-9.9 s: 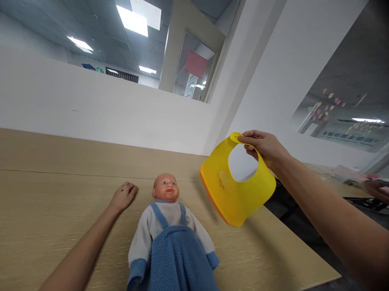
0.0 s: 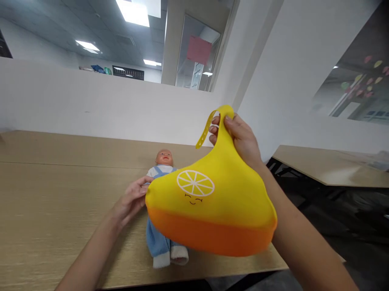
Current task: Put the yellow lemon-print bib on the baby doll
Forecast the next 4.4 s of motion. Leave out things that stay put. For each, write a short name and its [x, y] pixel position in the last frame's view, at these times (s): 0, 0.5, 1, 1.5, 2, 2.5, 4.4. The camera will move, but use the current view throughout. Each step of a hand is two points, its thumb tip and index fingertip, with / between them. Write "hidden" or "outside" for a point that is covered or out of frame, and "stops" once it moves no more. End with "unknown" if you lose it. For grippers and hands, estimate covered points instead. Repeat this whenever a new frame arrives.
yellow lemon-print bib with orange pocket: [208, 202] [171, 179] [167, 180] [164, 181] [164, 184] stops
left hand: [151, 189]/[156, 183] [152, 162]/[157, 161] [158, 158]/[159, 160] stops
right hand: [223, 116]/[222, 118] [197, 132]/[194, 132] [183, 149]/[181, 147] [176, 158]/[175, 160] [175, 162]/[175, 164] [172, 164]/[169, 163] [168, 160]/[165, 162]

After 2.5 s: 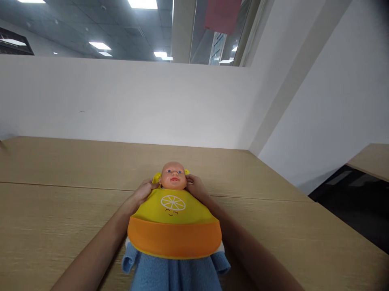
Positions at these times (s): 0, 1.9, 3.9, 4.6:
right hand: [186, 185]/[181, 181] [178, 184]/[173, 185] stops

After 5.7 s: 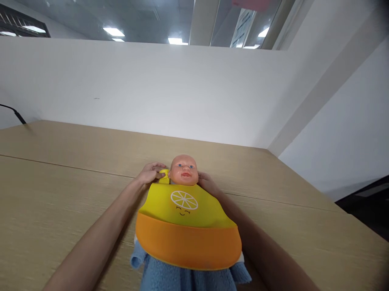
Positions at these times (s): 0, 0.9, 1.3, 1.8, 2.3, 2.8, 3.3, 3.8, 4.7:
left hand: [164, 176]/[167, 168] [167, 175]/[167, 178] [168, 175]/[169, 177] [170, 173]/[170, 179] [167, 178]/[165, 181] [163, 178]/[162, 178] [165, 177]/[165, 178] [166, 177]/[168, 175] [160, 185]/[160, 188]
right hand: [188, 180]/[185, 178] [191, 180]/[185, 177] [190, 180]/[185, 177] [190, 179]/[184, 175] [190, 179]/[185, 179] [190, 179]/[185, 180] [190, 179]/[184, 177] [198, 181]/[192, 182] [204, 191]/[197, 190]

